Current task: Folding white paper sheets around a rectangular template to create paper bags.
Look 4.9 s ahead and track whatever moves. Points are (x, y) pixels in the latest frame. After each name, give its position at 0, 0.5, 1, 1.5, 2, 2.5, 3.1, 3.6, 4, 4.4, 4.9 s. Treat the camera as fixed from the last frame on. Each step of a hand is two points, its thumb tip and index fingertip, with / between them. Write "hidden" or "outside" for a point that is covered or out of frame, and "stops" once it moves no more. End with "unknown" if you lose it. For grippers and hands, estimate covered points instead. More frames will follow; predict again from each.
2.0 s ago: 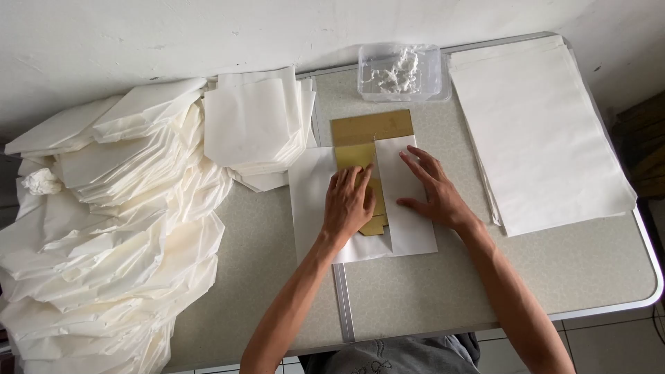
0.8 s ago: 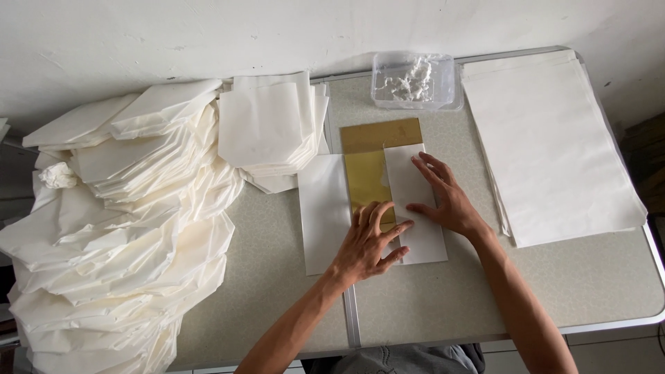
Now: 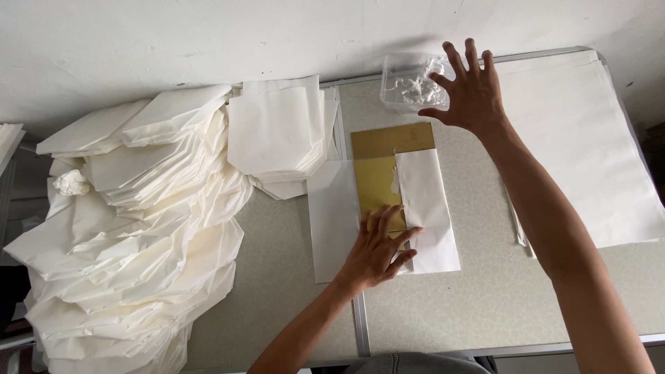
gold-brown rectangular template: (388, 163) (387, 167) (396, 177) (401, 180) (408, 188) (409, 181) (411, 172) (411, 173) (412, 170) (406, 172) (403, 183)
left hand: (416, 252)/(420, 230) (414, 251)/(420, 229) (408, 249)/(419, 231) (407, 250)/(416, 226) (407, 248)/(415, 226) (406, 246)/(414, 225) stops
right hand: (420, 115)/(431, 74) (422, 111)/(429, 73) (492, 128)/(451, 134) (427, 241)/(421, 239) (426, 244)/(421, 241) (424, 247)/(415, 237) (425, 251)/(425, 251) (432, 250)/(426, 253) (431, 251)/(425, 250) (424, 254)/(426, 255) (447, 252)/(436, 260)

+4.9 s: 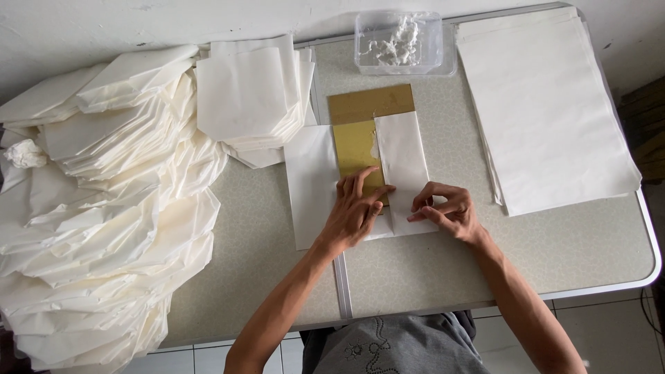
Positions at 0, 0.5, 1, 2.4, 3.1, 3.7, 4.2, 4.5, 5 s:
white paper sheet: (361, 181) (361, 181) (360, 180) (364, 180) (387, 176) stops
gold-brown rectangular template: (368, 126) (369, 128) (367, 117) (377, 80) stops
left hand: (381, 205)/(393, 190) (382, 203)/(393, 190) (382, 204)/(393, 189) (296, 175)/(283, 179) (377, 161)/(374, 166) (386, 166)/(384, 169) (313, 151)/(324, 130) (324, 165)/(331, 125) (362, 153)/(359, 121)
right hand: (422, 212)/(413, 222) (404, 235)/(417, 245) (397, 208)/(403, 161) (415, 156)/(407, 139) (414, 157)/(407, 137) (413, 157)/(408, 137) (427, 145)/(411, 129) (425, 146)/(414, 116) (424, 150)/(417, 119)

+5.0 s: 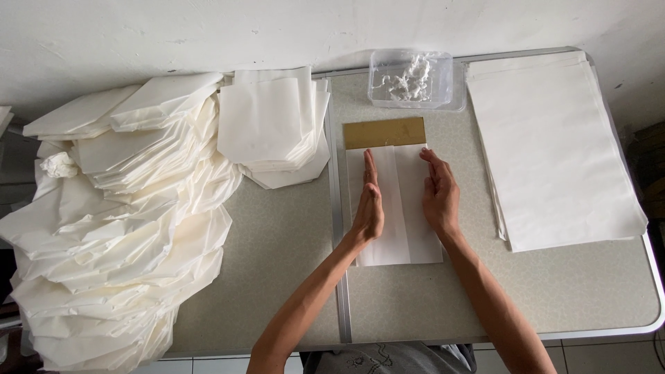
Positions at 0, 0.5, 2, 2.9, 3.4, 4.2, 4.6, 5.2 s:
white paper sheet: (395, 205) (393, 205) (392, 205) (390, 208) (383, 191) stops
left hand: (369, 185)/(368, 152) (393, 181)/(385, 154) (411, 245)/(401, 183) (385, 234)/(393, 205) (365, 185)/(367, 163) (364, 183)/(364, 161) (361, 188)/(367, 175) (376, 215)/(382, 212)
right hand: (430, 182)/(424, 153) (432, 175)/(420, 156) (432, 179)/(419, 158) (413, 182)/(411, 157) (389, 189)/(397, 152) (342, 240)/(364, 172) (368, 244)/(378, 177) (412, 218)/(392, 179)

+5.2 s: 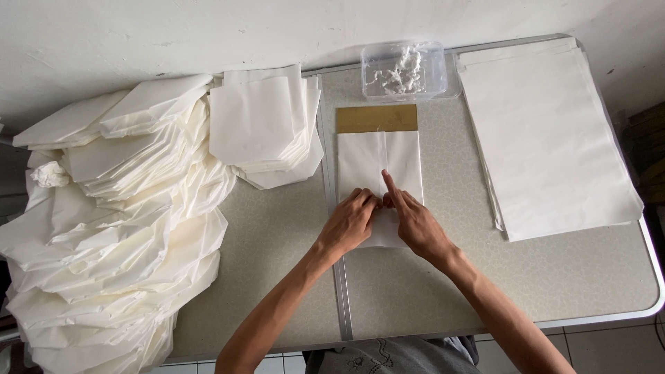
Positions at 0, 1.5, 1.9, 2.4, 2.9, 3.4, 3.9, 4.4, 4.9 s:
left hand: (371, 211)/(378, 207) (344, 209)/(350, 208) (351, 202)/(348, 206) (388, 203)/(392, 187) (392, 194)/(392, 193) (348, 209)/(356, 198) (365, 189)/(361, 177) (375, 173)/(359, 175) (367, 185)/(359, 174)
right hand: (407, 213)/(385, 174) (403, 212)/(394, 160) (392, 218)/(395, 151) (416, 220)/(412, 156) (414, 217)/(408, 168) (411, 207)/(405, 173) (404, 192)/(418, 149) (386, 171)/(403, 134) (383, 175)/(412, 129)

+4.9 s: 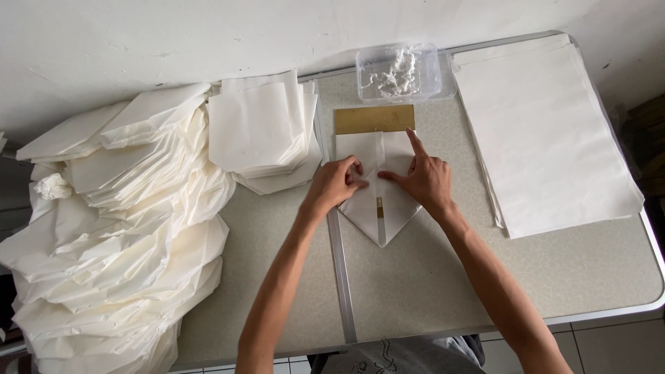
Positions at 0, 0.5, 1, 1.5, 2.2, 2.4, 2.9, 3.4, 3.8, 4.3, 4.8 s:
left hand: (367, 186)/(359, 176) (347, 210)/(352, 188) (375, 187)/(367, 178) (382, 171)/(380, 168) (383, 171)/(383, 169) (382, 171)/(382, 169) (382, 171)/(380, 169) (380, 171)/(381, 170) (380, 166)/(379, 168) (365, 185)/(361, 159) (379, 170)/(362, 156)
right hand: (382, 175)/(409, 130) (423, 201)/(415, 155) (386, 179)/(400, 140) (394, 178)/(396, 159) (391, 176)/(386, 167) (393, 177)/(393, 152) (393, 179)/(389, 155) (398, 177)/(385, 167) (394, 179)/(396, 148) (391, 179)/(393, 148) (385, 172)/(393, 144)

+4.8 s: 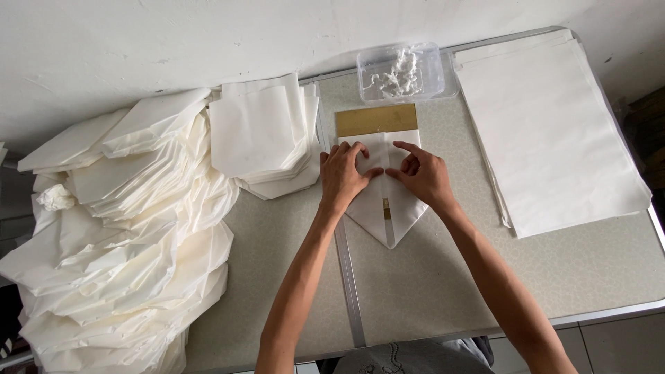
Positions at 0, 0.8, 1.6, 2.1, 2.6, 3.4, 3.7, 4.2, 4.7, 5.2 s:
left hand: (383, 172)/(365, 158) (377, 192)/(371, 151) (371, 192)/(365, 153) (366, 188)/(362, 164) (381, 172)/(369, 152) (377, 190)/(369, 147) (372, 182)/(365, 145) (364, 189)/(365, 147) (378, 191)/(369, 147) (352, 198)/(364, 196)
right hand: (389, 174)/(396, 146) (396, 191)/(394, 146) (406, 188)/(396, 153) (405, 188)/(396, 155) (393, 175)/(396, 143) (399, 187)/(394, 147) (400, 183)/(399, 142) (406, 188)/(397, 150) (393, 190)/(391, 149) (409, 201)/(400, 172)

